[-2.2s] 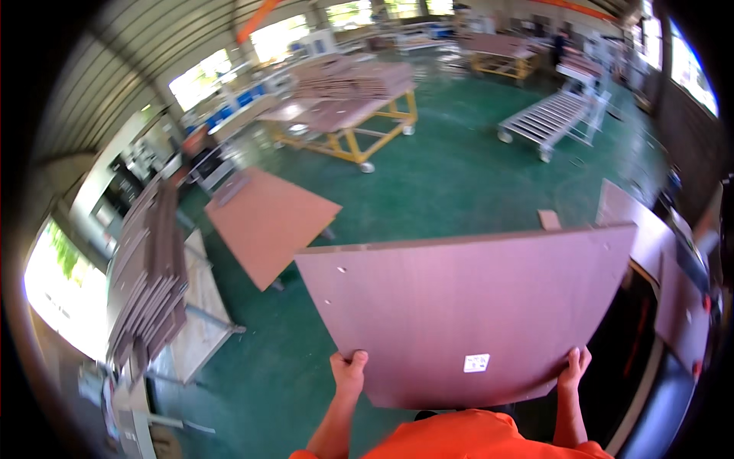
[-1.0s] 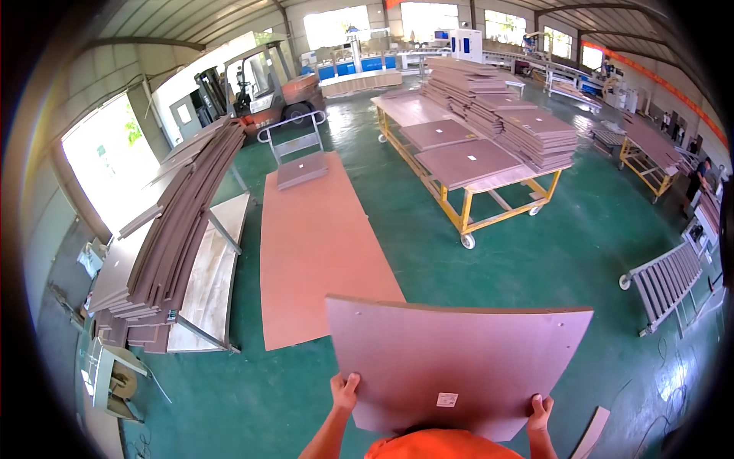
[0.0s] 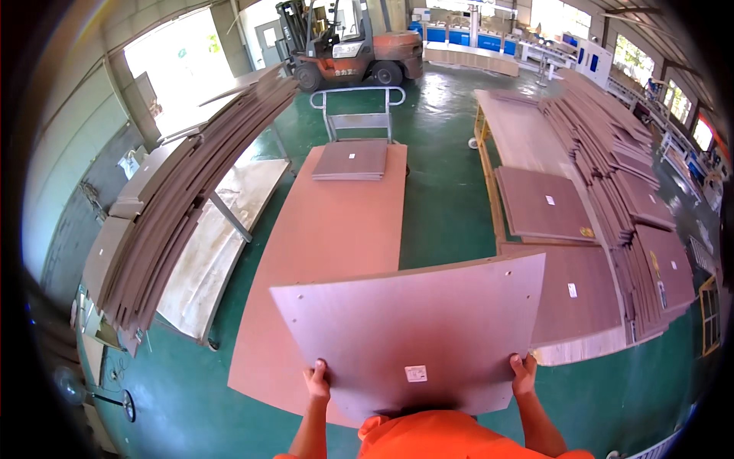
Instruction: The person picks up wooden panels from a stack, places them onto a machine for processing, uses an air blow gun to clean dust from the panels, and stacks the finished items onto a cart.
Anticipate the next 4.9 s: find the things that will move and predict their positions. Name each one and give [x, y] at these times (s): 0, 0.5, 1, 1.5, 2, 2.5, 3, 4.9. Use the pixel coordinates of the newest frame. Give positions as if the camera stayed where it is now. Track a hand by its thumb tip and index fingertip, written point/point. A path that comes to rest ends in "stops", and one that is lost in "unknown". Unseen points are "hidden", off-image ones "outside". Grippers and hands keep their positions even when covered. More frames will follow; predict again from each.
square brown panel with white label: [413, 341] [401, 195] [391, 153] [360, 146] [346, 140] [345, 149] [353, 150] hidden
left hand: [321, 359]/[322, 372] [342, 186]/[342, 201] [362, 156]/[362, 159] [355, 159]/[350, 163] [344, 149]/[341, 151] [341, 161]/[338, 168] [406, 191]/[403, 196] [641, 253]/[641, 256]
right hand: [516, 357]/[515, 353] [475, 183]/[474, 197] [440, 130]/[442, 138] [473, 185]/[474, 188] [457, 140]/[458, 144] [467, 146]/[469, 150] [462, 165]/[464, 170] [489, 367]/[484, 374]

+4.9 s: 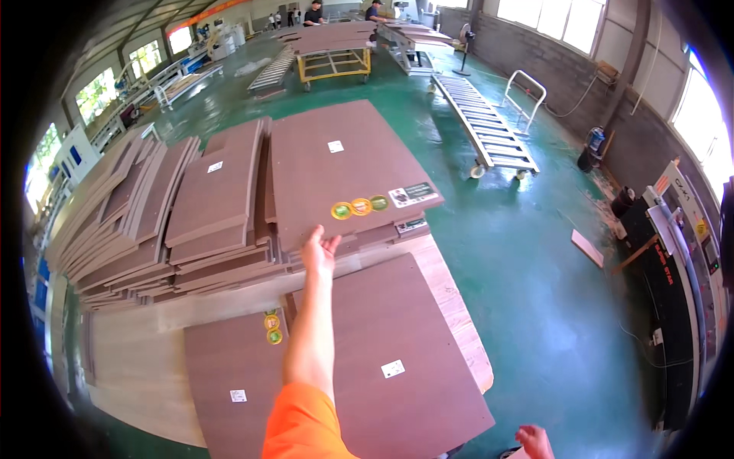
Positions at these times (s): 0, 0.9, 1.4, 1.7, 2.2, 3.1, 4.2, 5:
brown panel with round colourful stickers: [344, 164] [625, 298] [649, 276] [668, 297] [689, 322] [699, 322] [700, 312] [702, 311]
air blow gun with hose: hidden hidden hidden hidden [706, 341] [706, 341] [706, 340] [712, 326]
left hand: [320, 228]/[320, 226] [481, 449]/[489, 418] [612, 274]/[605, 280] [651, 276]/[646, 279] [680, 300]/[676, 301] [690, 309]/[688, 312] [693, 324]/[694, 323] [694, 325]/[696, 324]
right hand: [520, 432]/[521, 428] [628, 340]/[615, 323] [676, 329]/[670, 319] [662, 355]/[657, 356] [680, 362]/[677, 364] [695, 351]/[693, 352] [700, 348]/[700, 352] [706, 336]/[706, 339]

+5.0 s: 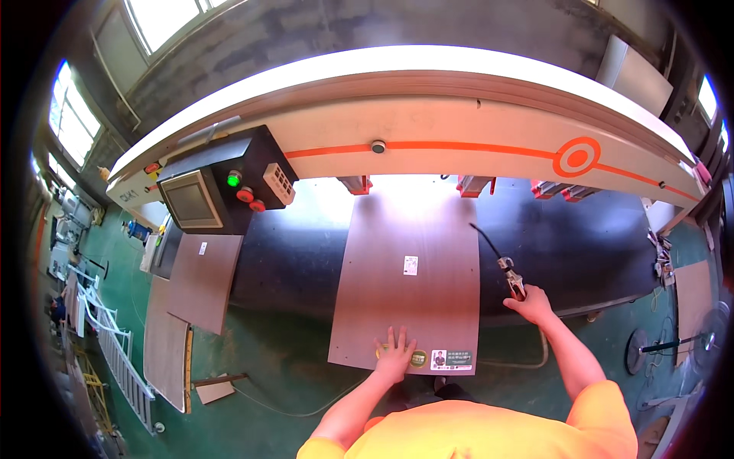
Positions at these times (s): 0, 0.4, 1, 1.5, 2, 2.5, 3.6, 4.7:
brown panel with round colourful stickers: [408, 273] [409, 257] [401, 261] [411, 263] [408, 255] [408, 255] hidden hidden
large rectangular brown panel with white label: [203, 271] [203, 271] [203, 271] [203, 271] [203, 271] [202, 268] [211, 360] outside
air blow gun with hose: [509, 273] [472, 282] [383, 246] [404, 281] [425, 325] [257, 300] [240, 274] [165, 439]
left hand: [400, 366]/[414, 341] [409, 350]/[421, 320] [423, 336]/[430, 316] [427, 330]/[434, 312] [377, 342]/[374, 325] [231, 323]/[230, 325] [222, 396]/[227, 391] outside
right hand: [510, 301]/[519, 299] [462, 313]/[465, 314] [396, 268]/[396, 258] [436, 269]/[424, 281] [459, 309]/[449, 332] [292, 299]/[299, 319] [253, 271]/[259, 276] [170, 447]/[175, 448]

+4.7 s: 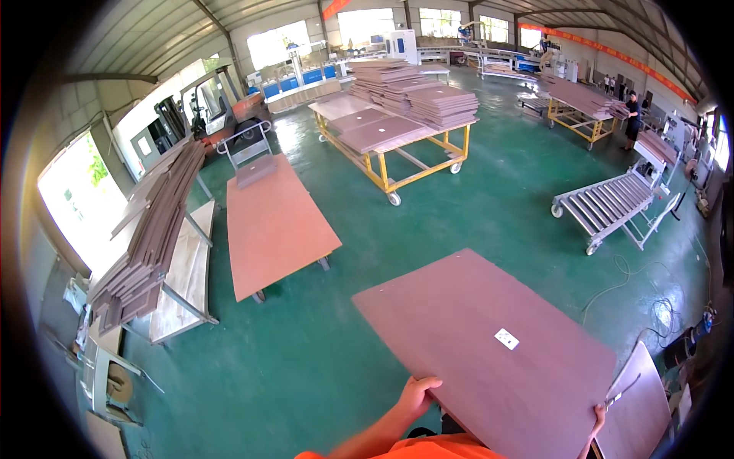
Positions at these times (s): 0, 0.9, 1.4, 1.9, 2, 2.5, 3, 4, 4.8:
large rectangular brown panel with white label: [493, 350] [381, 133] [382, 110] [380, 109] [379, 110] [373, 113] [368, 110] [378, 118] [383, 125]
air blow gun with hose: [607, 406] [471, 154] [448, 127] [418, 120] [410, 122] [385, 145] [379, 155] [379, 162] [413, 175]
left hand: [437, 381]/[444, 370] [354, 187]/[360, 186] [366, 146]/[373, 148] [368, 137]/[374, 138] [367, 135]/[372, 137] [358, 143]/[359, 148] [348, 138]/[349, 142] [346, 143]/[345, 141] [355, 161]/[351, 164]
right hand: [596, 400]/[588, 388] [463, 157]/[458, 159] [441, 128]/[442, 132] [414, 122]/[417, 127] [406, 124]/[409, 129] [383, 144]/[386, 148] [375, 153]/[381, 157] [371, 162]/[373, 165] [408, 173]/[406, 180]

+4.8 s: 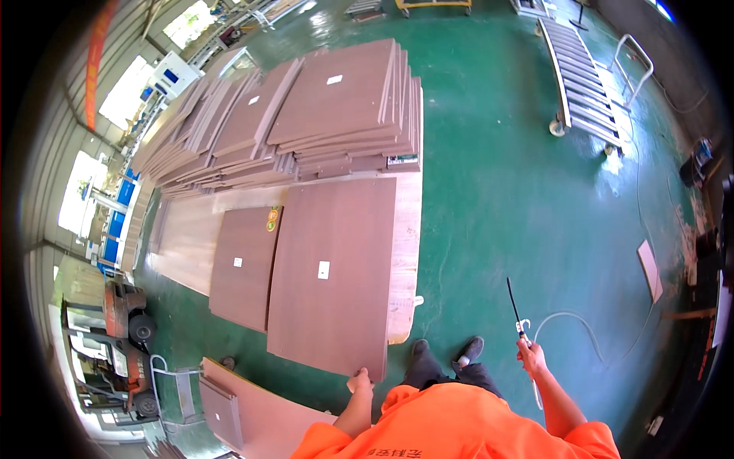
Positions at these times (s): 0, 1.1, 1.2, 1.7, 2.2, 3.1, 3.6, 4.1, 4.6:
large rectangular brown panel with white label: [329, 273] [309, 202] [309, 202] [309, 202] hidden hidden hidden hidden hidden
square brown panel with white label: [335, 87] [336, 92] [344, 106] [379, 119] [633, 92] hidden hidden hidden hidden
air blow gun with hose: [522, 330] [478, 159] [467, 146] [485, 137] [688, 214] hidden hidden hidden hidden
left hand: [367, 368]/[363, 374] [369, 138]/[370, 144] [373, 165]/[374, 170] [345, 202]/[339, 192] [546, 140]/[549, 120] unknown
right hand: [520, 341]/[519, 347] [484, 158]/[486, 180] [471, 149]/[470, 170] [471, 139]/[477, 143] [675, 207]/[674, 216] unknown

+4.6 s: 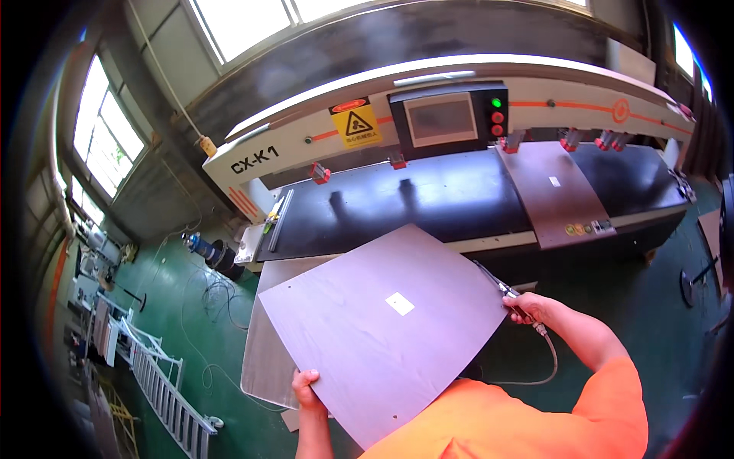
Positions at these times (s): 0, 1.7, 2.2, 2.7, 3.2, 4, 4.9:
brown panel with round colourful stickers: [556, 189] [556, 189] [556, 189] [556, 189] [556, 189] [566, 188] [584, 182]
square brown panel with white label: [384, 324] [359, 202] [362, 203] stops
air blow gun with hose: [509, 294] [433, 234] [432, 248] [450, 278] [496, 296] [596, 297] [627, 223]
left hand: [315, 375]/[322, 350] [356, 241]/[363, 221] [358, 240]/[365, 220] [317, 150]/[321, 153] [404, 218]/[403, 224] [533, 242]/[530, 249] [564, 251]/[567, 255]
right hand: [506, 300]/[512, 311] [426, 234]/[431, 245] [432, 246]/[430, 260] [449, 280]/[445, 294] [492, 300]/[488, 314] [597, 300]/[595, 313] [628, 219]/[624, 227]

